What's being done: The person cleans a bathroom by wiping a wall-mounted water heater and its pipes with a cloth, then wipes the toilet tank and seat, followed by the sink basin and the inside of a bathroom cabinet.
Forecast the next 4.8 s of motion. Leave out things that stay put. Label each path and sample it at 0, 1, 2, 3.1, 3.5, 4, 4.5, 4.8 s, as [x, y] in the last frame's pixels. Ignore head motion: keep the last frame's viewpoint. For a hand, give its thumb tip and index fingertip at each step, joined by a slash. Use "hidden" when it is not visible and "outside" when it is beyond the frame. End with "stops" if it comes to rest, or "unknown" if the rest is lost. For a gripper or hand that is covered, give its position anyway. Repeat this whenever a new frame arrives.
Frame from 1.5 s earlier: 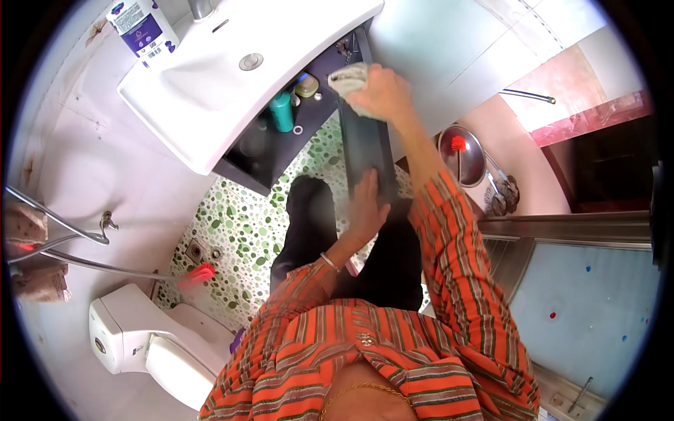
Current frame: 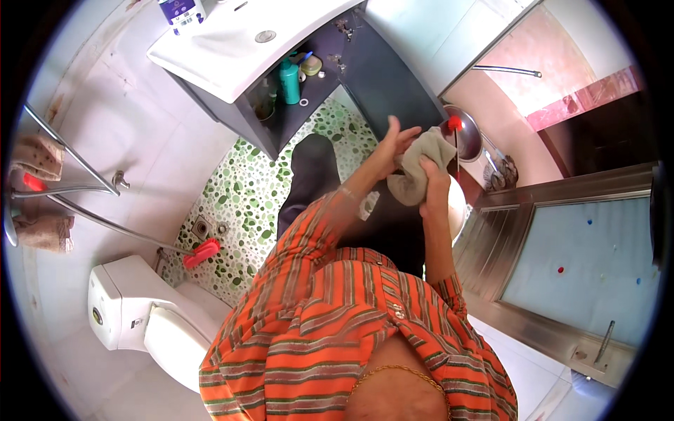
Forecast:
grey-beige cleaning cloth: [419, 166] [390, 82] [412, 125] [405, 188] [322, 102] [387, 153] [362, 82] [353, 119]
dark grey cabinet door: [390, 79] [387, 95] [385, 98] [398, 106] [382, 108] [395, 101] [399, 110] [404, 119]
left hand: [407, 126]/[421, 135] [390, 80]/[368, 76] [424, 131]/[399, 122] [376, 144]/[364, 153] [322, 94]/[321, 101] [386, 133]/[375, 128] [366, 80]/[346, 79] [347, 96]/[330, 95]
right hand: [426, 157]/[419, 148] [431, 118]/[432, 128] [433, 103]/[432, 116] [453, 128]/[453, 136] [449, 137]/[448, 142] [447, 124]/[447, 134] [445, 130]/[446, 140] [451, 128]/[452, 139]

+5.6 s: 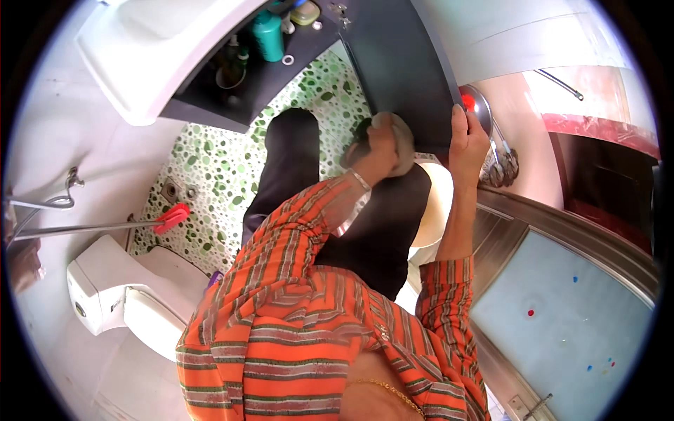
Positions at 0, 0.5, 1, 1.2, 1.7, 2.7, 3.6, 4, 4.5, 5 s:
grey-beige cleaning cloth: [396, 143] [425, 131] [384, 127] [369, 129] [307, 157] [333, 125] [336, 127] [336, 130] [342, 125] [344, 121]
dark grey cabinet door: [402, 74] [389, 54] [387, 55] [402, 62] [409, 51] [421, 62] stops
teal pump bottle: [269, 37] [269, 37] [269, 37] [269, 37] [269, 37] [269, 37] [269, 37] [269, 37] [269, 37] [246, 37]
small white ring: [288, 60] [288, 60] [288, 60] [288, 60] [288, 60] hidden [283, 61] [277, 45] [283, 41] [283, 41]
left hand: [384, 112]/[387, 119] [423, 100]/[410, 102] [371, 94]/[361, 102] [352, 96]/[334, 109] [291, 129]/[292, 125] [266, 81]/[270, 71] [281, 57]/[280, 54] [272, 43]/[269, 45] [257, 48]/[237, 48] [248, 25]/[206, 27]
right hand: [456, 105]/[455, 120] [453, 91]/[448, 99] [445, 86]/[444, 101] [460, 78]/[458, 85] [463, 61]/[477, 59] [341, 109]/[342, 98] [342, 117]/[344, 102] [341, 119]/[345, 105] [348, 114]/[349, 99] [351, 111]/[350, 98]

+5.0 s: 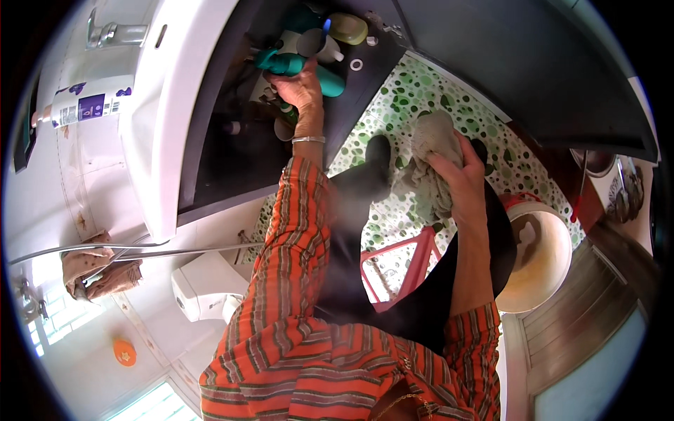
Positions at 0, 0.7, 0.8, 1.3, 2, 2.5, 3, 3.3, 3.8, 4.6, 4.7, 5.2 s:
grey-beige cleaning cloth: [432, 163] [464, 162] [466, 163] [465, 172] [450, 161] [446, 151] [444, 152] [448, 153] [447, 157] [404, 177] [383, 178] [285, 95]
teal pump bottle: [305, 74] [408, 137] [414, 133] [410, 119] [406, 140] stops
brown cup with toothpaste and toothbrush: [284, 127] [284, 127] [284, 127] [284, 127] [284, 127] [288, 124] [311, 98] [334, 77] stops
small clear bottle: hidden [302, 152] [302, 152] [302, 152] [302, 152] [302, 152] [302, 152] [302, 152] [308, 164] [322, 188] [317, 207] [317, 213]
left hand: [314, 54]/[274, 64] [426, 139]/[408, 108] [430, 137]/[410, 108] [431, 131]/[400, 106] [404, 171]/[385, 162] [307, 131]/[300, 128] [336, 112]/[327, 109] [353, 92]/[346, 88] [327, 146]/[318, 121] [319, 198]/[321, 184] [315, 221]/[316, 206] [320, 235]/[319, 219]
right hand: [436, 152]/[442, 128] [481, 142]/[489, 128] [482, 144]/[492, 130] [488, 156]/[496, 139] [474, 139]/[478, 125] [466, 128]/[471, 116] [464, 131]/[470, 116] [467, 132]/[472, 119] [462, 135]/[470, 120] [395, 163]/[408, 145] [372, 167]/[383, 149] [281, 107]/[281, 93]

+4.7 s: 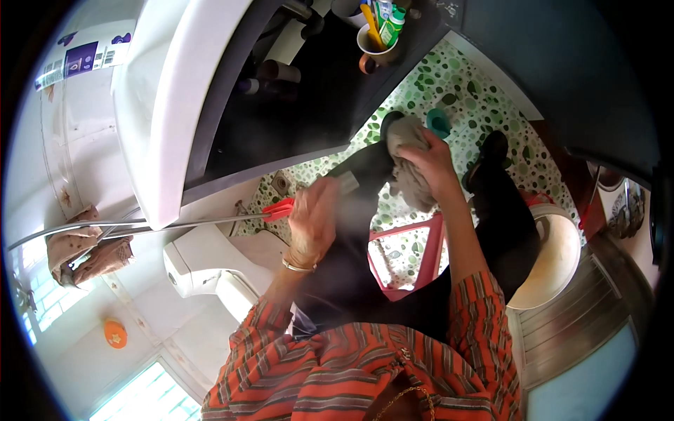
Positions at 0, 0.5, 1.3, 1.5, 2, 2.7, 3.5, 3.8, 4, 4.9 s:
grey-beige cleaning cloth: [409, 158] [304, 57] [340, 112] [335, 120] [331, 79] [325, 115] [350, 131] [369, 139] [375, 145] [383, 144]
small clear bottle: [344, 183] [343, 190] [344, 183] [343, 182] [346, 184] [360, 178] [338, 124] [332, 103] [331, 85] [372, 41]
left hand: [333, 197]/[338, 181] [338, 212]/[340, 196] [335, 203]/[337, 186] [335, 204]/[337, 188] [335, 207]/[336, 191] [347, 201]/[351, 184] [334, 133]/[328, 120] [332, 113]/[326, 103] [322, 100]/[314, 95] [389, 59]/[344, 25]
right hand: [400, 145]/[409, 127] [298, 69]/[300, 55] [351, 134]/[343, 118] [341, 127]/[337, 105] [328, 99]/[319, 77] [338, 123]/[337, 120] [353, 137]/[349, 120] [383, 147]/[384, 132] [388, 146]/[390, 130] [388, 146]/[396, 131]

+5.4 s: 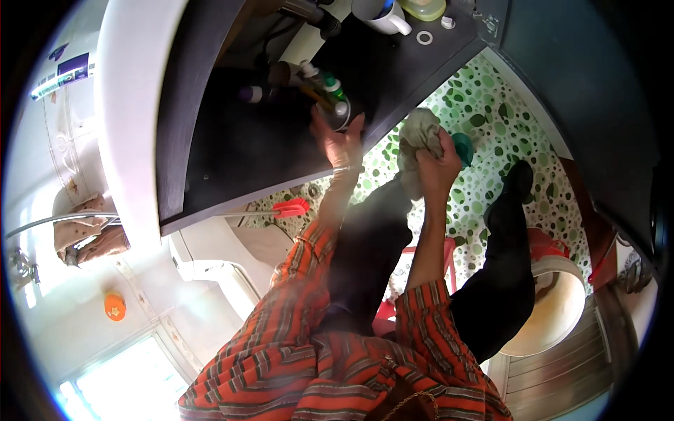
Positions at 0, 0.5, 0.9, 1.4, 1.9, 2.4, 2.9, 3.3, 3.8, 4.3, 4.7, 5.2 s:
grey-beige cleaning cloth: [418, 140] [368, 70] [366, 66] [387, 77] [368, 75] [374, 77] [368, 77] [375, 63] [384, 47] [392, 31] [353, 9] [364, 18]
brown cup with toothpaste and toothbrush: [335, 112] [321, 109] stops
white mug with blue toothbrush: [379, 13] [379, 13] [379, 13] [379, 13] [379, 13] [379, 13] [379, 13] [369, 8] [369, 39] [374, 147] [361, 142] [358, 133]
left hand: [363, 115]/[312, 104] [347, 123]/[318, 112] [376, 125]/[350, 100] [397, 40]/[380, 39] [317, 118]/[313, 115] [311, 109]/[300, 101] [305, 102]/[296, 92] [394, 27]/[380, 8] [409, 67]/[384, 40] [408, 208]/[389, 176] [398, 205]/[371, 169] [392, 191]/[367, 161]
right hand: [422, 147]/[435, 125] [363, 104]/[356, 74] [363, 98]/[361, 80] [360, 113]/[369, 97] [364, 108]/[361, 86] [369, 107]/[368, 86] [360, 109]/[358, 84] [357, 113]/[356, 88] [365, 111]/[366, 97] [383, 59]/[395, 36] [341, 32]/[338, 23] [347, 49]/[349, 35]

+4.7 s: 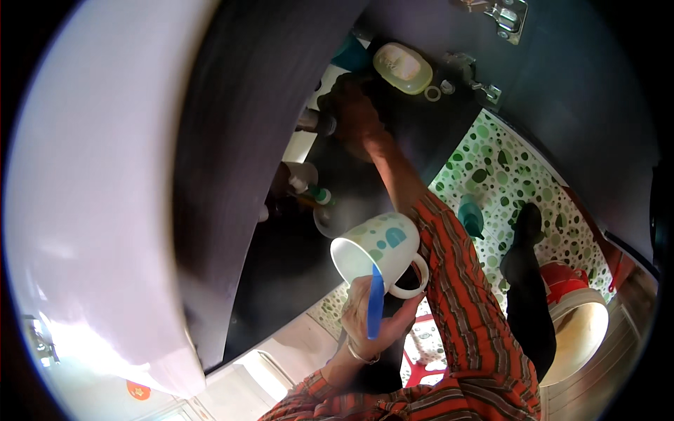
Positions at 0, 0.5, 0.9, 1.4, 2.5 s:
grey-beige cleaning cloth: [342, 89] [355, 98] [363, 152] [352, 112] [364, 171]
white mug with blue toothbrush: [376, 250] [373, 245] [369, 243] [372, 240] [358, 231]
left hand: [417, 294]/[388, 269] [410, 284]/[383, 264] [405, 275]/[375, 256] [411, 275]/[381, 252] [396, 263]/[361, 240]
right hand: [333, 112]/[328, 103] [342, 130]/[341, 114] [365, 181]/[359, 164] [343, 144]/[340, 122] [341, 75]/[343, 69]

